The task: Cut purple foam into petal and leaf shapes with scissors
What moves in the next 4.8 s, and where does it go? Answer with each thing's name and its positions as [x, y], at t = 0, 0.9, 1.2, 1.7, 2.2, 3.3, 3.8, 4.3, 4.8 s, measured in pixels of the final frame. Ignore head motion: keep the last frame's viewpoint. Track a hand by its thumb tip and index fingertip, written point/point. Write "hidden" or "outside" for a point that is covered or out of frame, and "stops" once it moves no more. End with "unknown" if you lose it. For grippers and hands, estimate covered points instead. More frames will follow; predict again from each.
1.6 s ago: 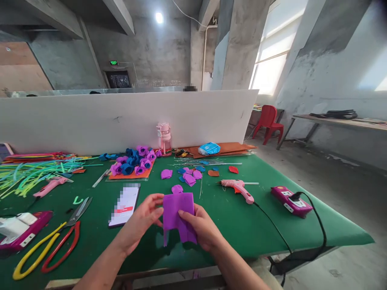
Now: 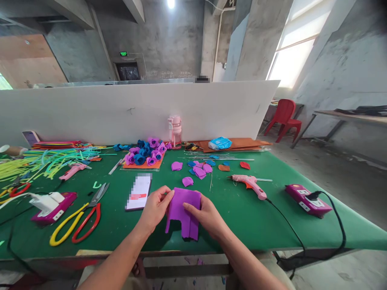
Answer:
notched purple foam sheet: [184, 211] [189, 208] [195, 206] [203, 206] [201, 206] [208, 207] [209, 207] [214, 199] [229, 194]
left hand: [178, 193]/[174, 200] [172, 175]/[172, 179] [179, 167]/[178, 163] [178, 166]/[177, 163] [178, 167]/[177, 163] [184, 167]/[183, 164] [181, 168]/[180, 165] [188, 163]/[186, 161] [192, 160]/[190, 157]
right hand: [186, 200]/[184, 198] [185, 206]/[185, 207] [186, 206]/[185, 207] [189, 205]/[189, 206] [189, 206]/[189, 207] [190, 205]/[190, 206] [190, 205]/[188, 206] [192, 201]/[189, 200] [198, 199]/[195, 199]

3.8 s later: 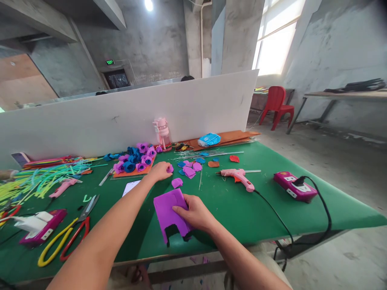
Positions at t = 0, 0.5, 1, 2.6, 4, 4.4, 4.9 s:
notched purple foam sheet: [171, 213] [173, 207] [177, 205] [179, 211] [182, 209] [191, 197] [188, 190]
left hand: [171, 171]/[170, 168] [176, 165]/[175, 163] [181, 161]/[179, 159] [199, 167]/[197, 164] [199, 165]/[198, 162] [181, 161]/[182, 162] [180, 205]/[186, 206]
right hand: [175, 208]/[174, 209] [176, 204]/[175, 203] [180, 202]/[179, 201] [184, 207]/[182, 208] [187, 207]/[186, 208] [195, 185]/[190, 190] [197, 184]/[187, 185]

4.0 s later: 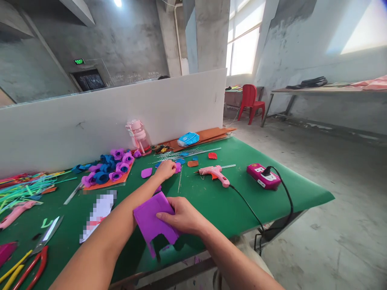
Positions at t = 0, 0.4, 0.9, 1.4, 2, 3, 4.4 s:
notched purple foam sheet: [155, 220] [165, 205] [162, 197] [161, 197] [158, 198] [137, 241] [150, 253]
left hand: [178, 167]/[177, 164] [155, 166]/[156, 167] [153, 215]/[160, 215] [158, 219]/[163, 217] [143, 202]/[141, 194] [141, 237]/[141, 229] [156, 251]/[156, 237]
right hand: [160, 216]/[160, 217] [168, 191]/[164, 196] [172, 189]/[162, 191] [174, 189]/[165, 189] [159, 204]/[160, 191] [155, 248]/[155, 253] [152, 273]/[155, 263]

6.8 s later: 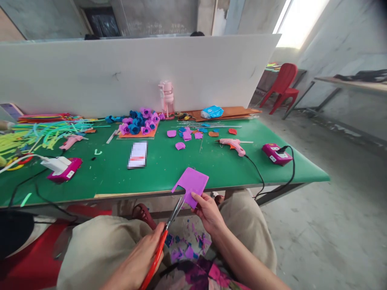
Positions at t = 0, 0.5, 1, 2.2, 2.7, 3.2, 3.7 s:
red and yellow scissors: [164, 233] [171, 233] stops
left hand: [161, 252]/[166, 227] [168, 247]/[173, 225] [173, 243]/[178, 229] [173, 245]/[177, 232] stops
right hand: [192, 193]/[191, 194] [189, 196]/[189, 198] [189, 199]/[188, 200] [190, 201]/[188, 201] [190, 201]/[189, 201] [189, 203]/[188, 205] [190, 203]/[188, 205]

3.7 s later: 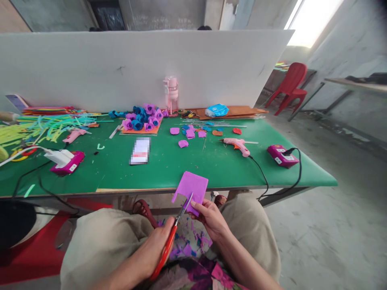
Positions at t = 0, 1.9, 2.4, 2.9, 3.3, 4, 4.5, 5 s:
notched purple foam sheet: [192, 189] [188, 197] [188, 199] [188, 202] [188, 204] [189, 202] [188, 186] [187, 169]
red and yellow scissors: [173, 230] [171, 230] [170, 231] [170, 232] [171, 230] [171, 219] [170, 211] [173, 188]
right hand: [191, 202]/[190, 204] [193, 212]/[193, 215] [194, 214]/[194, 218] [197, 218]/[195, 219] [196, 222]/[193, 220] [199, 222]/[194, 218] [201, 203]/[197, 202] [199, 182]/[195, 181]

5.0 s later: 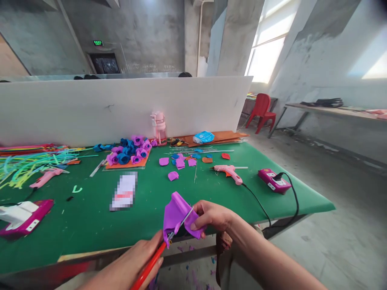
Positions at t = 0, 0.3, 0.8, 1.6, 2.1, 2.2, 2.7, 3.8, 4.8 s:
notched purple foam sheet: [178, 213] [179, 208] [179, 199] [175, 198] [162, 197] stops
red and yellow scissors: [163, 245] [165, 236] [166, 193] [174, 189] [167, 201] [171, 202] [175, 208] [175, 211] [151, 195]
small purple foam square: hidden hidden hidden [185, 192] [193, 181] [195, 180] [195, 186] [196, 189] [170, 191]
left hand: [164, 256]/[162, 265] [169, 246]/[166, 257] [178, 199]/[175, 186] [181, 194]/[180, 179] [172, 204]/[175, 199] [172, 207]/[177, 202] [169, 216]/[178, 199] [174, 218]/[180, 210] [165, 192]/[157, 182]
right hand: [193, 232]/[189, 229] [193, 224]/[190, 223] [180, 209]/[180, 212] [178, 200]/[179, 198] [190, 180]/[190, 179] [191, 179]/[191, 178] [190, 186]/[190, 186] [192, 189]/[192, 188] [185, 181]/[177, 186]

